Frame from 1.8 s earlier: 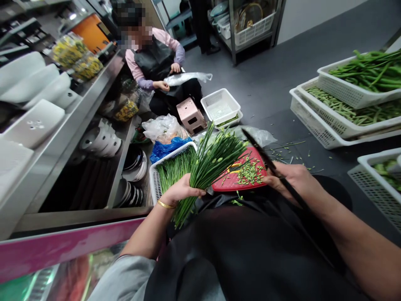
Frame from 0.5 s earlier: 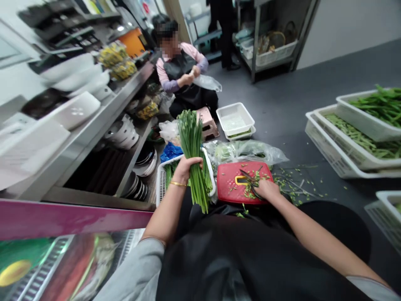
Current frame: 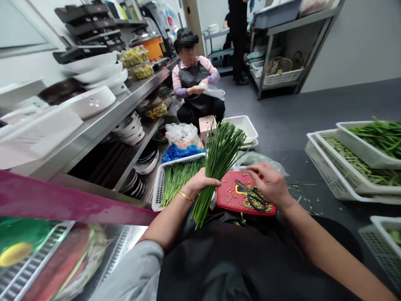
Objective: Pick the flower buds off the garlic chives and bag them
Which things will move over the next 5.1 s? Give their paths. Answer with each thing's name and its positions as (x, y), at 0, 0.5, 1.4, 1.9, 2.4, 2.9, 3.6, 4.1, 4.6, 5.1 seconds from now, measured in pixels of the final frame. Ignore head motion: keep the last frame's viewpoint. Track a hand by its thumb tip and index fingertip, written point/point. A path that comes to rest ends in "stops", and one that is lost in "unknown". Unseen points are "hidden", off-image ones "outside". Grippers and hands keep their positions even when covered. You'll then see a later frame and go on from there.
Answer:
bunch of garlic chives: (213, 169) (224, 175) (228, 179) (233, 178) (232, 177) (243, 177) (229, 178) (229, 179) (231, 190) (233, 193)
left hand: (222, 185)/(218, 182) (229, 194)/(225, 189) (232, 196)/(228, 189) (234, 194)/(235, 188) (228, 192)/(232, 184) (237, 194)/(241, 188) (227, 193)/(228, 188) (234, 200)/(229, 196) (233, 210)/(231, 202) (237, 213)/(237, 207)
right hand: (249, 174)/(246, 171) (253, 184)/(251, 186) (254, 178)/(256, 183) (240, 209)/(246, 207) (246, 187)/(247, 191) (259, 181)/(263, 187) (271, 173)/(270, 174) (275, 180)/(272, 180) (268, 189)/(266, 191) (275, 190)/(271, 189)

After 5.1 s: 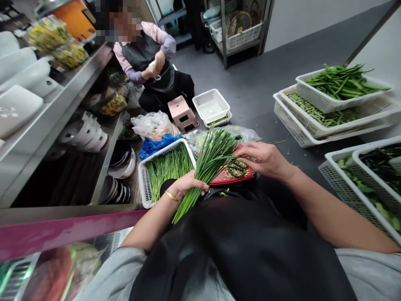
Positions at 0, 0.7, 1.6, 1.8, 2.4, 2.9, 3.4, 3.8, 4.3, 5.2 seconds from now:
right hand: (238, 158)/(235, 158) (233, 154)/(234, 153) (235, 150)/(234, 146) (229, 143)/(226, 146) (230, 156)/(230, 157) (229, 147)/(230, 153) (225, 152)/(226, 152) (221, 155)/(224, 155) (224, 162)/(226, 162) (214, 165)/(217, 168)

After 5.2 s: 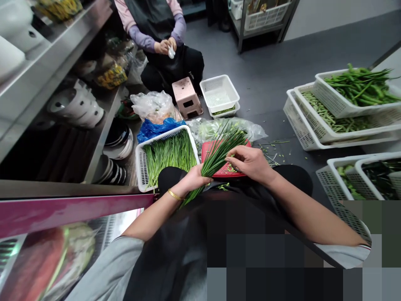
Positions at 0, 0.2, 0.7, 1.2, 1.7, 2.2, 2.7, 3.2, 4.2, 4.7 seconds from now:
bunch of garlic chives: (211, 164) (210, 162) (212, 162) (212, 161) (210, 161) (211, 162) (212, 162) (214, 163) (218, 166) (218, 167)
right hand: (226, 159)/(228, 162) (230, 159)/(228, 161) (246, 150)/(243, 157) (249, 151)/(249, 151) (251, 154)/(251, 156) (277, 134)/(272, 143) (243, 143)/(243, 140) (250, 146)/(250, 151) (261, 144)/(264, 150) (251, 146)/(253, 150)

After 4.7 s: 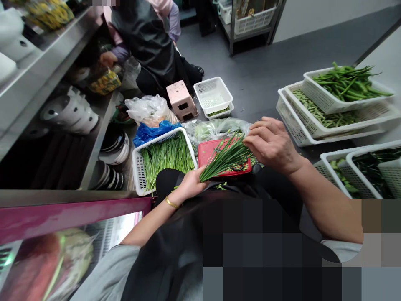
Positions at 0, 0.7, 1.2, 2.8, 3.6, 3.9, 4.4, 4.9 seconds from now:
bunch of garlic chives: (213, 166) (216, 174) (213, 168) (216, 163) (215, 169) (215, 170) (213, 172) (216, 179)
left hand: (209, 183)/(214, 171) (204, 184)/(214, 168) (196, 173)/(207, 159) (202, 160)/(216, 150) (199, 164)/(215, 157) (200, 164)/(217, 157) (197, 166)/(212, 158) (199, 171)/(216, 164)
right hand: (242, 143)/(243, 147) (242, 145)/(243, 148) (274, 145)/(272, 146) unknown

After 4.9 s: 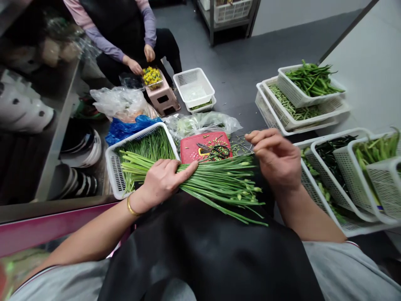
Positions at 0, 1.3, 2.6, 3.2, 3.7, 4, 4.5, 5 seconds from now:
bunch of garlic chives: (195, 177) (187, 177) (182, 169) (170, 148) (175, 150) (172, 151) (172, 151) (183, 156)
left hand: (177, 170)/(195, 162) (174, 173)/(183, 161) (168, 164)/(179, 154) (156, 144)/(170, 132) (161, 143)/(174, 132) (159, 145)/(168, 135) (155, 148)/(169, 135) (168, 153)/(181, 141)
right hand: (258, 152)/(255, 153) (234, 161)/(233, 158) (224, 176)/(225, 171) (223, 173)/(209, 169) (257, 168)/(252, 177) (246, 158)/(242, 161) (218, 164)/(215, 168) (230, 140)/(231, 145)

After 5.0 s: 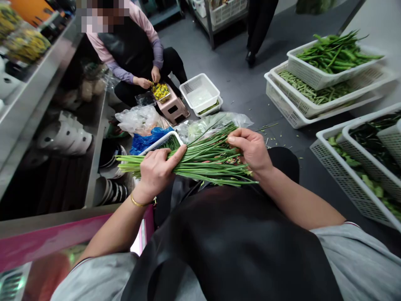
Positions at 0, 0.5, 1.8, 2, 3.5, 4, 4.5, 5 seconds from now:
bunch of garlic chives: (188, 161) (185, 161) (178, 162) (179, 162) (185, 166) (181, 165) stops
left hand: (174, 160)/(184, 146) (170, 164)/(178, 150) (177, 175)/(180, 167) (177, 176)/(182, 167) (181, 177)/(186, 162) (182, 179)/(185, 172) (182, 181)/(182, 177) (182, 182)/(179, 179)
right hand: (227, 140)/(229, 145) (278, 125)/(271, 141) (218, 158)/(221, 159) (219, 152)/(219, 155) (211, 156)/(216, 160) (230, 141)/(222, 151) (211, 144)/(212, 146) (224, 135)/(221, 137)

